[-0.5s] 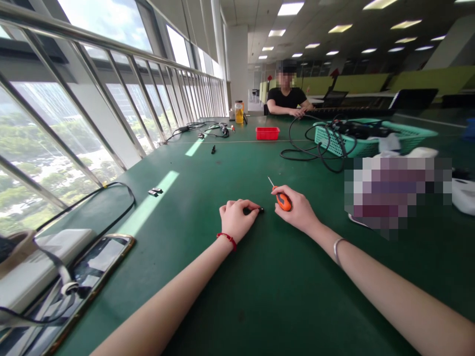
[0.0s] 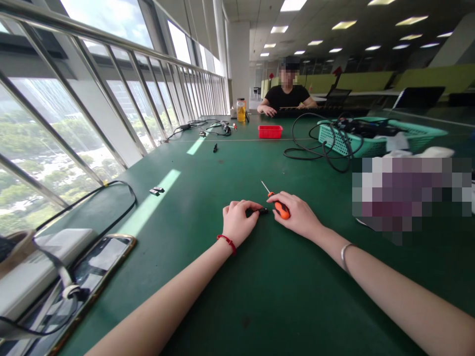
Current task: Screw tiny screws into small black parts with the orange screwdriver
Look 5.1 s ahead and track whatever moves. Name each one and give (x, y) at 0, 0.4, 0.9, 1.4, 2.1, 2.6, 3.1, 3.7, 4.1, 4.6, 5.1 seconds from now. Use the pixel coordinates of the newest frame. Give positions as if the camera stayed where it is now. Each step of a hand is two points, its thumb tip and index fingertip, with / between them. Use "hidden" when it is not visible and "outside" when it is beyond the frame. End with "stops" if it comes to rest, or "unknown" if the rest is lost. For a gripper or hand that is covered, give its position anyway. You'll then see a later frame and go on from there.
orange and black screwdriver: (278, 204) (275, 206) (277, 206) (276, 207) (292, 196) (300, 189) (298, 195) (282, 182) (283, 184) stops
right hand: (277, 212)/(269, 204) (272, 213)/(267, 210) (273, 212)/(267, 209) (274, 214)/(267, 212) (284, 198)/(284, 189) (289, 187)/(297, 193) (296, 178)/(293, 193) (281, 156)/(291, 176) (282, 167)/(283, 176) (282, 163)/(286, 173) (286, 169)/(288, 174)

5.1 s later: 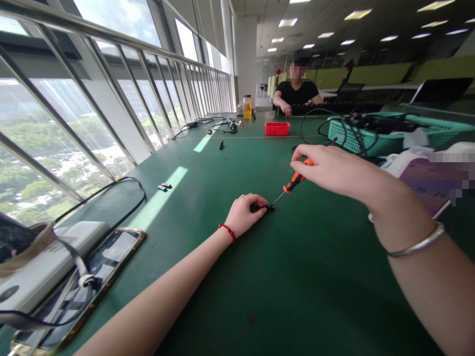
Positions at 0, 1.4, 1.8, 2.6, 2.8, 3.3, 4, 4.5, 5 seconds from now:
right hand: (294, 165)/(296, 171) (289, 160)/(300, 175) (287, 159)/(294, 172) (287, 160)/(292, 169) (287, 167)/(289, 166) (286, 159)/(293, 168) (292, 172)/(288, 167) (290, 164)/(294, 172) (294, 165)/(292, 168)

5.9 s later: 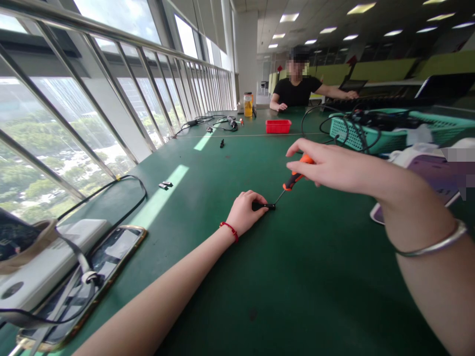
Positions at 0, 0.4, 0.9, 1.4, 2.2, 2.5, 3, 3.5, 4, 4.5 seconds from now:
right hand: (290, 163)/(291, 163) (289, 157)/(296, 168) (295, 156)/(300, 171) (290, 165)/(293, 167) (288, 167)/(290, 165) (290, 164)/(292, 165) (287, 163)/(291, 158) (282, 165)/(292, 169) stops

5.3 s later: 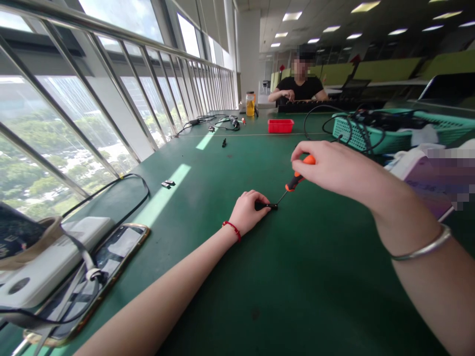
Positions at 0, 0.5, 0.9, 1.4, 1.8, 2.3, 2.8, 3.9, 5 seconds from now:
orange and black screwdriver: (296, 180) (294, 177) (294, 179) (297, 180) (295, 179) (295, 179) (290, 181) (282, 178) (275, 178)
right hand: (293, 165)/(297, 167) (292, 164)/(295, 166) (288, 166)/(294, 165) (291, 159)/(298, 170) (289, 163)/(298, 173) (291, 171)/(291, 167) (285, 175)/(289, 181) (274, 171)/(280, 170) (271, 177)/(274, 171)

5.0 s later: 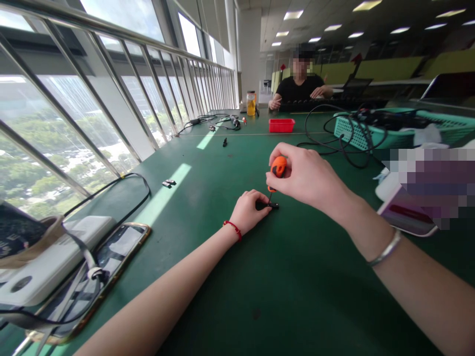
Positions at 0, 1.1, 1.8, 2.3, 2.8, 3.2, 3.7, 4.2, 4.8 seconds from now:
orange and black screwdriver: (276, 177) (279, 177) (278, 178) (276, 174) (276, 172) (277, 175) (275, 174) (279, 181) (288, 188)
right hand: (272, 176)/(275, 170) (269, 173)/(278, 169) (270, 170)/(276, 170) (269, 178)/(273, 169) (270, 178)/(273, 164) (268, 174)/(276, 169) (269, 172)/(276, 172) (266, 178)/(277, 176) (276, 196)/(275, 191)

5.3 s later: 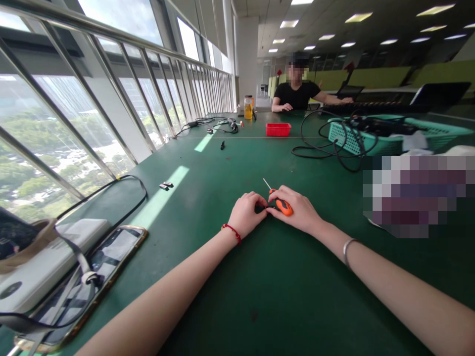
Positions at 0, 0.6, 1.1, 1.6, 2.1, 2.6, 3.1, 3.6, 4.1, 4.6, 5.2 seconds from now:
orange and black screwdriver: (279, 201) (279, 207) (282, 204) (283, 203) (302, 189) (298, 190) (296, 193) stops
small black plastic part: (265, 206) (271, 206) (269, 204) (270, 203) (268, 208) (262, 205) (172, 194) (175, 199) stops
left hand: (266, 211)/(265, 210) (267, 210)/(266, 209) (263, 206)/(263, 206) (266, 206)/(267, 205) (271, 213)/(272, 212) (266, 209)/(266, 208) (178, 196)/(176, 196) (172, 198)/(167, 197) (174, 199)/(169, 199) stops
right hand: (273, 209)/(271, 203) (278, 208)/(273, 207) (275, 209)/(274, 203) (277, 207)/(273, 203) (292, 190)/(290, 190) (290, 192)/(287, 193) (287, 194)/(285, 195) stops

